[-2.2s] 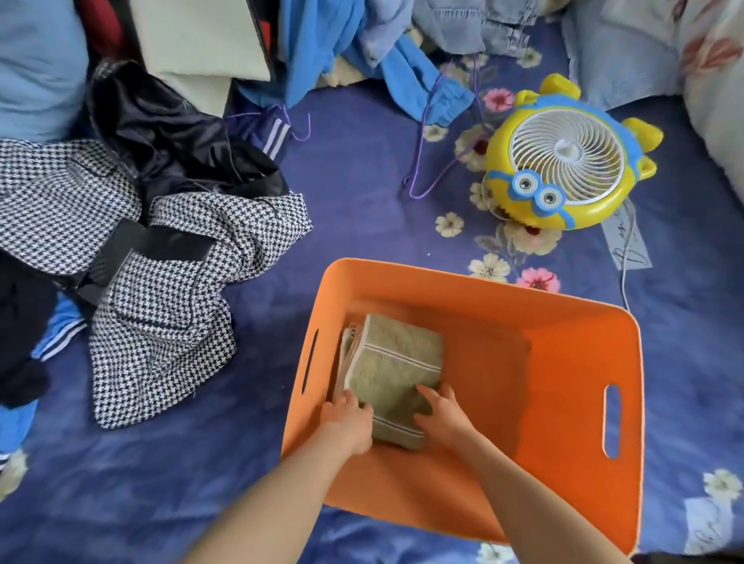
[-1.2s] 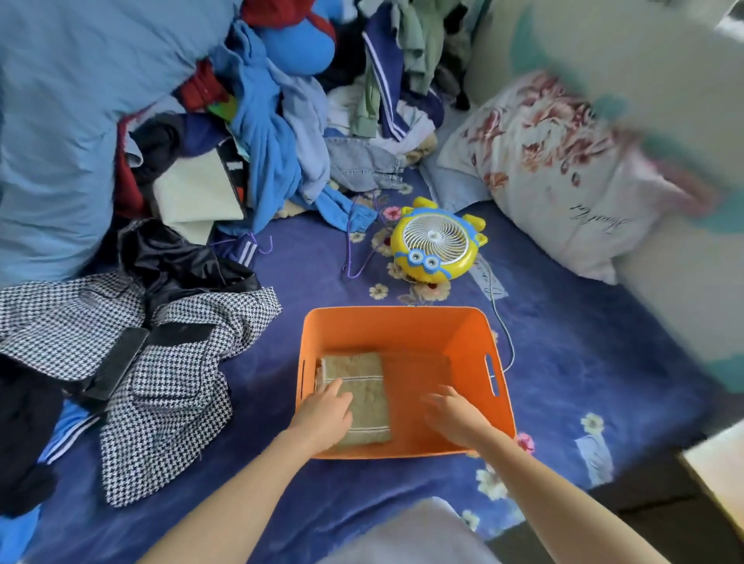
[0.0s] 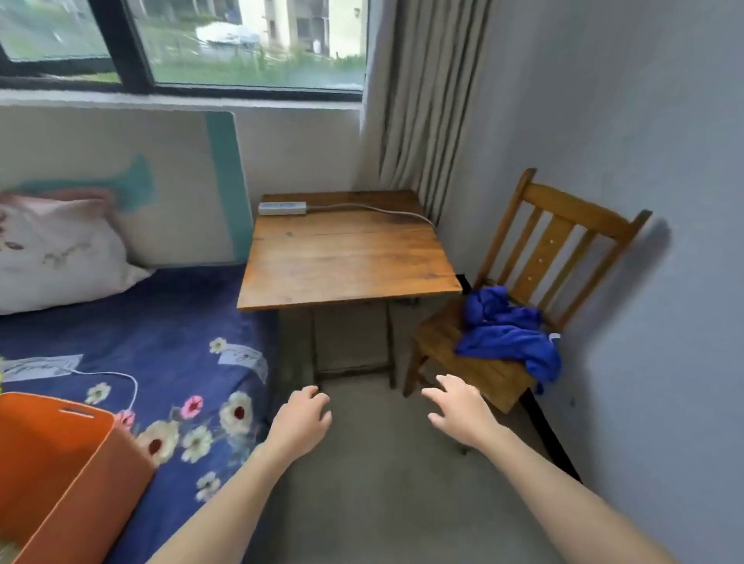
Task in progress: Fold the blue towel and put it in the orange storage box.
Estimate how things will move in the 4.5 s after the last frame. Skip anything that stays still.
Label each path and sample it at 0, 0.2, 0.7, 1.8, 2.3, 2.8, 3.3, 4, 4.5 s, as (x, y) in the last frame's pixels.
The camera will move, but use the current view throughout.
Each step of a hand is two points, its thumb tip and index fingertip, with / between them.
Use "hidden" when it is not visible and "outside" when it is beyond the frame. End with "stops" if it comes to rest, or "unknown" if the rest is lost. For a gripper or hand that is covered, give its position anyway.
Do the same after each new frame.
blue towel with white tag: (509, 344) (509, 344) (509, 344) (509, 344) (509, 344) (515, 357) (513, 371) (555, 333) (554, 251)
left hand: (330, 406)/(328, 396) (418, 422)/(415, 413) (511, 410)/(509, 406) (506, 330)/(501, 329) (515, 334)/(508, 334) (497, 341)/(487, 327) (493, 360)/(491, 362) (537, 313)/(535, 312) (547, 211)/(546, 214)
right hand: (428, 407)/(421, 381) (514, 443)/(506, 414) (622, 465)/(614, 439) (601, 343)/(592, 337) (579, 334)/(569, 331) (543, 371)/(533, 353) (551, 380)/(543, 366) (573, 280)/(561, 283) (598, 208)/(592, 201)

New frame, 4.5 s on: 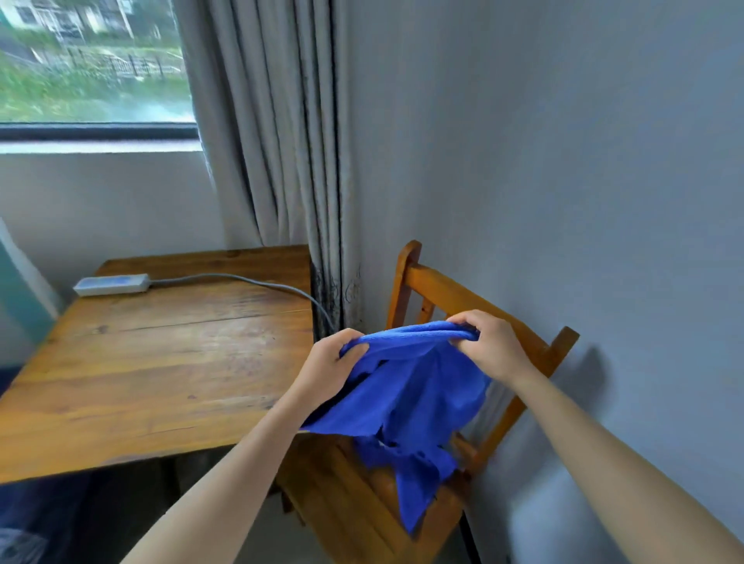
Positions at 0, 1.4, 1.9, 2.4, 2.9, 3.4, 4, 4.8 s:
blue towel with white tag: (407, 384) (394, 390) (370, 416) (371, 410) (368, 388) (388, 351) (389, 270) (409, 325)
left hand: (362, 343)/(366, 343) (416, 366)/(407, 325) (378, 303)/(382, 303) (386, 280)/(386, 281) (312, 274)/(319, 276) (281, 237)/(289, 240) (245, 112)/(254, 112) (278, 154)/(287, 156)
right hand: (448, 335)/(442, 321) (385, 287)/(390, 297) (391, 328)/(375, 340) (374, 330)/(385, 319) (439, 368)/(436, 372) (519, 262)/(516, 258) (573, 137)/(583, 142) (612, 210)/(622, 207)

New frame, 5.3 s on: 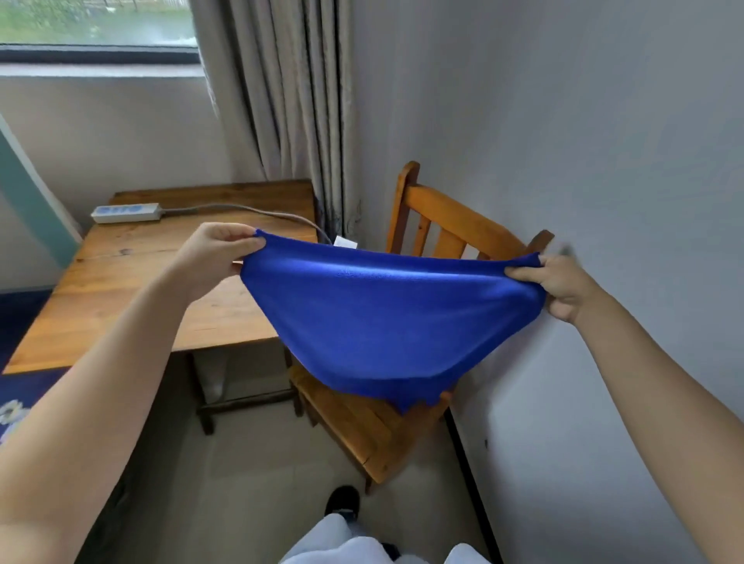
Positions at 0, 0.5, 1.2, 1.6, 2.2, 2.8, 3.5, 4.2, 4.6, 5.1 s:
blue towel with white tag: (386, 320) (368, 413) (351, 417) (372, 408) (376, 409) (368, 418) (369, 416) (384, 405) (403, 339) (395, 340)
left hand: (264, 244)/(275, 248) (269, 359)/(276, 365) (280, 372)/(288, 378) (307, 353)/(313, 357) (327, 355)/(323, 358) (332, 370)/(326, 371) (332, 374)/(329, 372) (330, 370)/(333, 365) (335, 306)/(327, 309) (331, 304)/(326, 305)
right hand: (502, 270)/(502, 269) (461, 401)/(461, 398) (435, 438)/(436, 437) (451, 416)/(451, 423) (447, 412)/(447, 416) (437, 406)/(434, 411) (431, 406)/(431, 399) (465, 415)/(464, 407) (496, 372)/(484, 354) (487, 360)/(478, 350)

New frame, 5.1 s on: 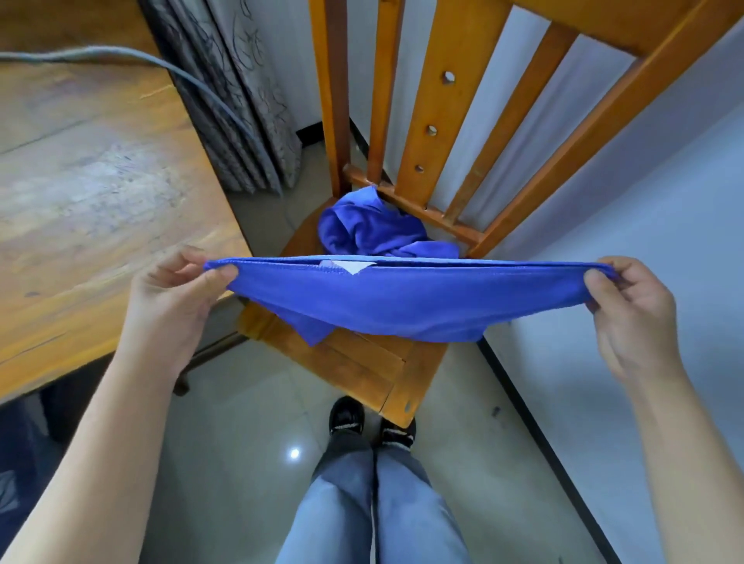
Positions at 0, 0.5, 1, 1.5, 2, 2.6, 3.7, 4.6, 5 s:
blue towel with white tag: (407, 297) (385, 347) (384, 299) (392, 311) (391, 320) (395, 321) (391, 315) (384, 330) (385, 330)
left hand: (232, 271)/(225, 265) (233, 291)/(235, 298) (281, 244)/(285, 239) (306, 332)/(305, 337) (308, 355)/(312, 375) (339, 337)/(343, 314) (285, 317)/(293, 306) (292, 364)/(293, 360) (302, 360)/(295, 352)
right hand: (580, 269)/(577, 267) (515, 298)/(526, 305) (518, 259)/(515, 255) (497, 320)/(498, 320) (479, 347)/(485, 343) (484, 342)/(487, 336) (491, 324)/(493, 318) (461, 366)/(464, 360) (465, 368)/(468, 365)

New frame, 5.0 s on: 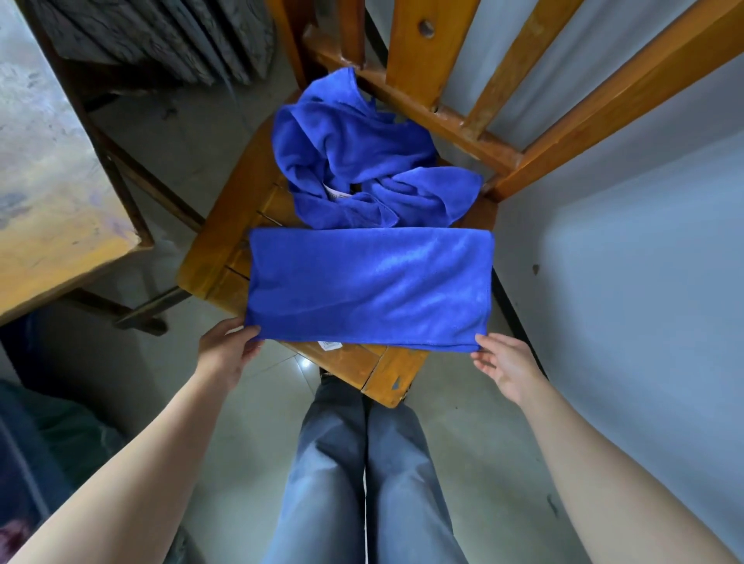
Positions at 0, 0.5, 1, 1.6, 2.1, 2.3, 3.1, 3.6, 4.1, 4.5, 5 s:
blue towel with white tag: (370, 287) (379, 274) (377, 243) (353, 326) (322, 334) (297, 322) (270, 341) (283, 348) (319, 332) (317, 339) (325, 323)
left hand: (260, 326)/(252, 314) (209, 280)/(202, 288) (162, 269)/(156, 273) (239, 389)/(233, 391) (246, 386)/(239, 393) (247, 388)/(240, 389) (241, 397)/(253, 370) (269, 379)/(274, 359) (257, 325)/(247, 305) (295, 280)/(298, 265) (295, 306)/(303, 264)
right hand: (472, 339)/(477, 337) (543, 285)/(542, 293) (637, 215)/(644, 233) (480, 360)/(480, 367) (370, 345)/(375, 343) (284, 348)/(290, 343) (246, 405)/(234, 384) (350, 318)/(333, 291) (368, 298)/(366, 260) (356, 304)/(363, 292) (370, 312)/(366, 286)

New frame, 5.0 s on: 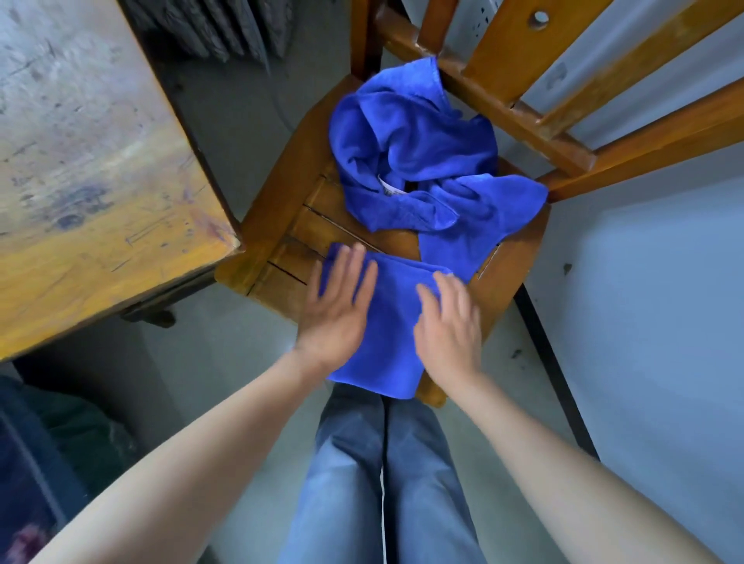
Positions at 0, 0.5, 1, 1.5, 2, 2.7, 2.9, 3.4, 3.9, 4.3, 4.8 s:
blue towel with white tag: (381, 323) (379, 312) (381, 309) (424, 429) outside hidden hidden hidden hidden outside outside
left hand: (350, 306)/(358, 263) (342, 376)/(343, 319) (330, 359)/(349, 332) (413, 475)/(384, 345) unknown
right hand: (428, 312)/(423, 287) (385, 403)/(398, 342) (416, 377)/(395, 354) (480, 393)/(441, 333) unknown

